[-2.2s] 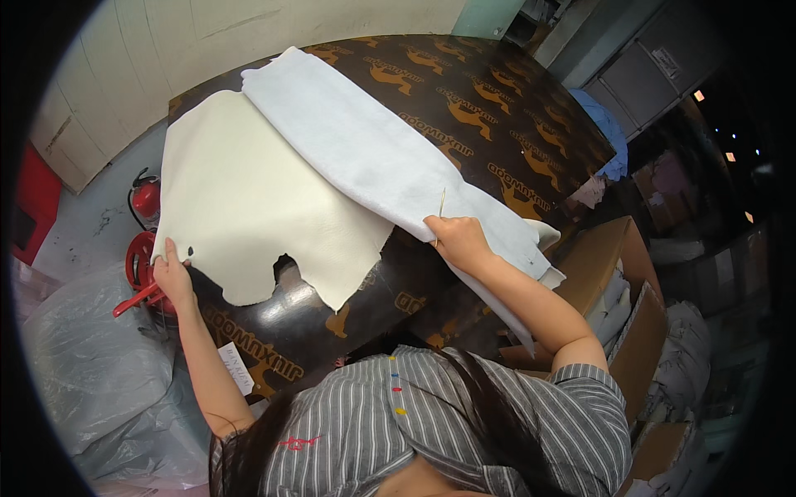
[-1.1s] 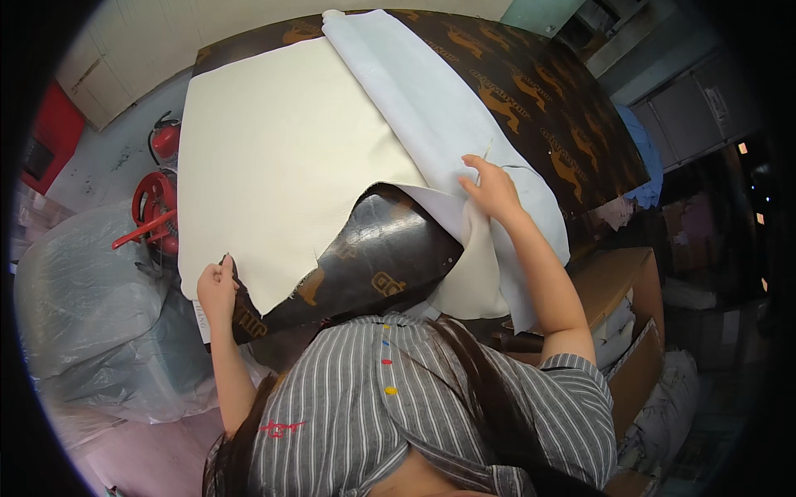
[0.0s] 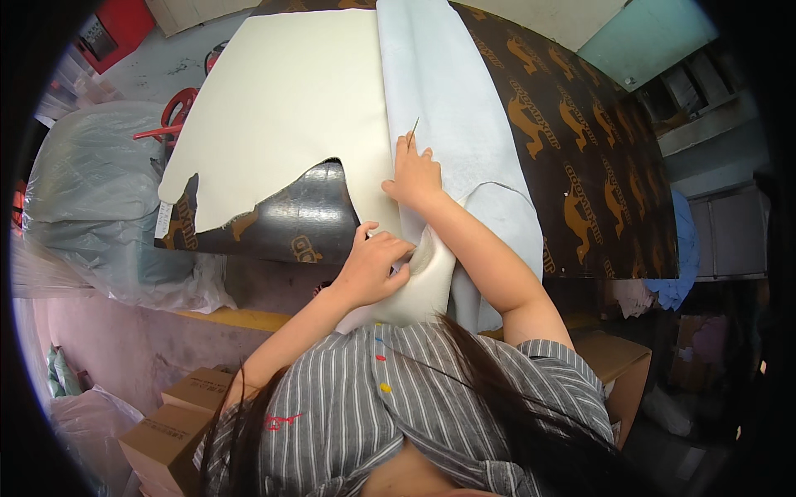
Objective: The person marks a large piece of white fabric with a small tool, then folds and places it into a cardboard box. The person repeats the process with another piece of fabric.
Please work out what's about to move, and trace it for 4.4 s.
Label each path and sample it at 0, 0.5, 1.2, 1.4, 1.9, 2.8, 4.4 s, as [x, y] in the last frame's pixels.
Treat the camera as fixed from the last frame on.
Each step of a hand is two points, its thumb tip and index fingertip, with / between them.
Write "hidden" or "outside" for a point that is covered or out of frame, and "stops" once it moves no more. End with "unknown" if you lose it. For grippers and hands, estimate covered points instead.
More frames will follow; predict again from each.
large white leather sheet: [379, 137] [403, 139] [405, 142] [424, 135] [379, 139] [475, 159] [504, 147]
thin marking pen: [413, 130] hidden hidden hidden [498, 184] hidden hidden
left hand: [399, 260]/[402, 252] [338, 257]/[345, 263] [194, 226]/[219, 221] [197, 169]/[201, 173] [141, 157]/[146, 164] [456, 190]/[450, 183] [530, 108]/[512, 113]
right hand: [398, 176]/[410, 142] [557, 131]/[546, 110] [657, 243]/[657, 233] [552, 216]/[569, 187] [483, 207]/[482, 193] [593, 330]/[596, 322] [599, 365]/[597, 363]

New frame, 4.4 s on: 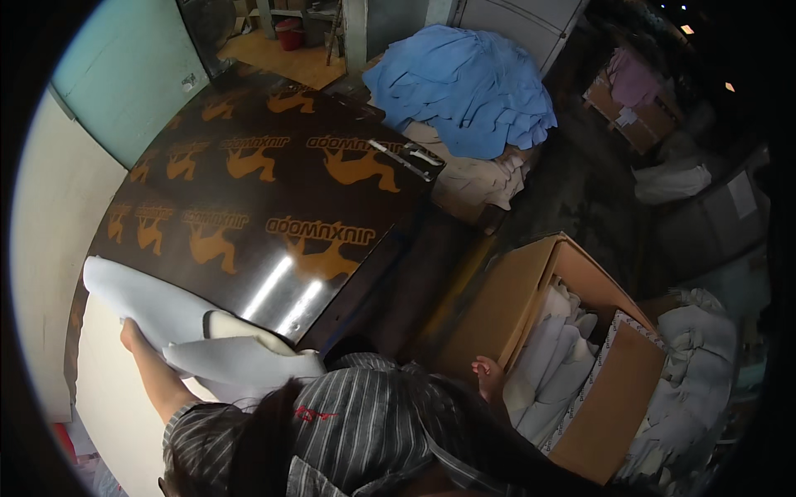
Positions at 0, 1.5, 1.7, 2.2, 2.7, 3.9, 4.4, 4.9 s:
large white leather sheet: [155, 354] [252, 174] [238, 200] [235, 160] [257, 151] [235, 175] [234, 154] [249, 165]
thin marking pen: hidden [321, 80] [257, 103] [262, 72] [267, 50] [245, 60] [241, 109] hidden
left hand: [129, 311]/[135, 320] [385, 170]/[354, 179] [384, 168]/[354, 176] [381, 150]/[369, 157] [416, 152]/[408, 157] unknown
right hand: [477, 362]/[476, 356] [330, 95]/[315, 89] [276, 115]/[257, 113] [210, 69]/[210, 75] [260, 55]/[254, 50] [236, 65]/[235, 74] [243, 110]/[230, 114] [214, 112]/[210, 123]

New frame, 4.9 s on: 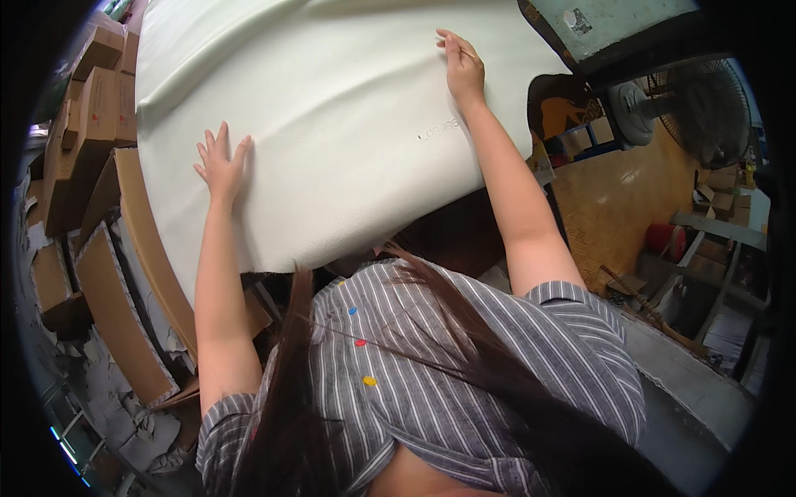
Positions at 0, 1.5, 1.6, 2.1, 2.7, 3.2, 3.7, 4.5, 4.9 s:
large white leather sheet: [317, 87] [317, 99] [317, 99] [317, 99] [305, 97] [297, 113] [308, 101] [319, 106] [318, 117]
thin marking pen: hidden [461, 121] [475, 117] [432, 109] [449, 83] hidden hidden [508, 180] [374, 194]
right hand: [448, 40]/[439, 36] [450, 122]/[449, 119] [464, 119]/[463, 119] [423, 109]/[423, 109] [429, 101]/[435, 78] [376, 98]/[367, 93] [258, 231]/[257, 227] [492, 175]/[488, 169] [365, 199]/[365, 199]

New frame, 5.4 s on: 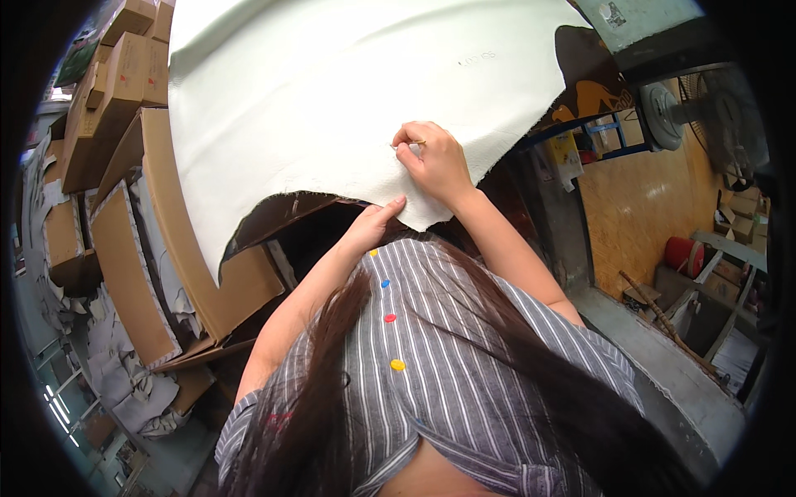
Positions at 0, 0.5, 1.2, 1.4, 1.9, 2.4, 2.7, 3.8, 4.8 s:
large white leather sheet: [354, 75] [352, 58] [364, 52] [364, 51] [378, 55] [360, 61] [354, 71] [306, 106] [281, 114]
thin marking pen: [412, 144] [435, 159] [535, 143] [565, 124] [578, 84] hidden hidden [277, 187] [271, 234]
left hand: [400, 194]/[412, 216] [397, 198]/[410, 213] [371, 221]/[383, 237] [355, 228]/[368, 241] [330, 250]/[347, 259] [280, 222]/[300, 222] [321, 223]/[334, 237] [266, 250]/[287, 237] [274, 251]/[298, 239]
right hand: [403, 147]/[403, 147] [421, 156]/[424, 160] [536, 137]/[530, 139] [562, 118]/[554, 123] [574, 77]/[566, 83] [534, 48]/[528, 38] [476, 49]/[482, 33] [279, 188]/[279, 186] [270, 228]/[267, 222]

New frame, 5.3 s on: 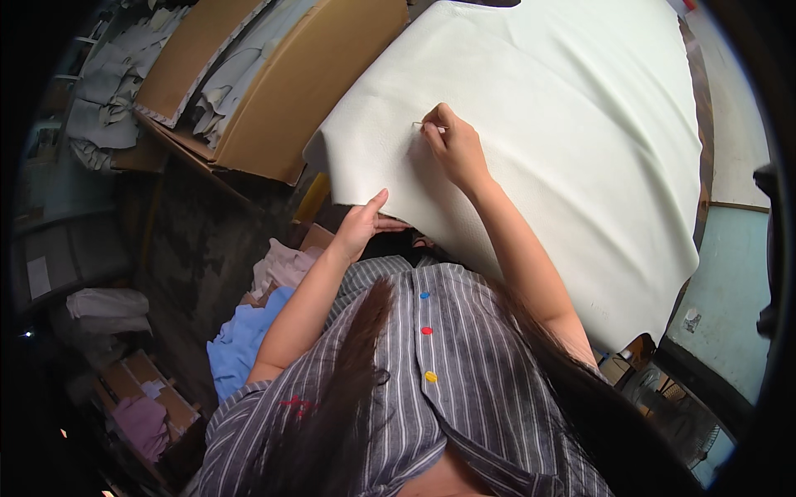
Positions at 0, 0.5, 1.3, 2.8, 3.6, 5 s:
large white leather sheet: [535, 130] [527, 132] [535, 144] [477, 118] [422, 115] [442, 79]
thin marking pen: [429, 125] [372, 164] [424, 128] [413, 125] [344, 131] [334, 86]
left hand: [379, 187]/[398, 195] [326, 175]/[346, 166] [322, 173]/[350, 170] [275, 119]/[293, 117] [273, 139]/[288, 140] [275, 138]/[288, 138]
right hand: [427, 124]/[430, 123] [378, 164]/[382, 157] [422, 131]/[419, 132] [416, 124]/[412, 118] [346, 133]/[350, 135] [340, 88]/[341, 88]

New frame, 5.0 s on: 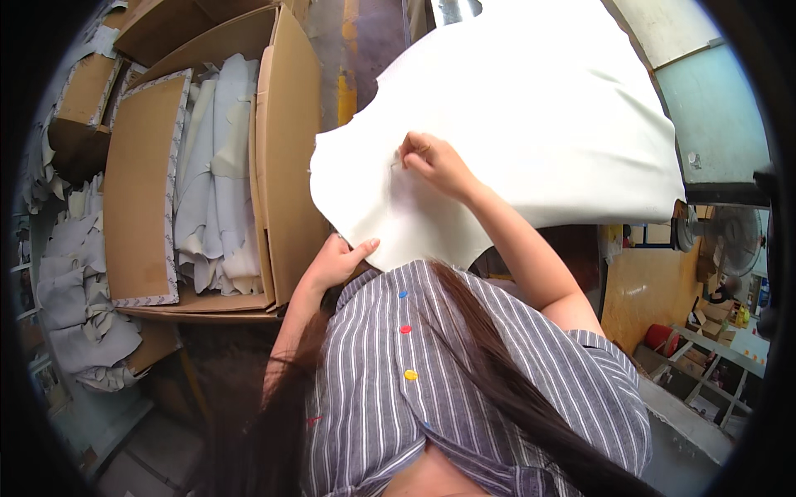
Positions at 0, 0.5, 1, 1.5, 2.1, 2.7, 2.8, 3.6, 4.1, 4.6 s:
large white leather sheet: [510, 112] [525, 89] [543, 90] [531, 64] [531, 64] [531, 64] [531, 64] [531, 64] [531, 64] [487, 46]
thin marking pen: [400, 159] [437, 82] [470, 73] [543, 73] [548, 86] outside outside [525, 71] [512, 82] [519, 76]
left hand: [377, 242]/[379, 234] [372, 252]/[372, 252] [368, 243]/[366, 238] [324, 158]/[328, 160] [344, 60]/[355, 72] [386, 3]/[396, 13] [390, 2]/[399, 12] [397, 18]/[404, 25] [406, 25]/[413, 34] [372, 4]/[377, 17]
right hand: [410, 159]/[408, 158] [438, 83]/[440, 86] [478, 69]/[477, 75] [547, 76]/[543, 72] [552, 88]/[550, 85] outside outside [530, 70]/[525, 73] [515, 81]/[511, 80] [524, 77]/[515, 76]

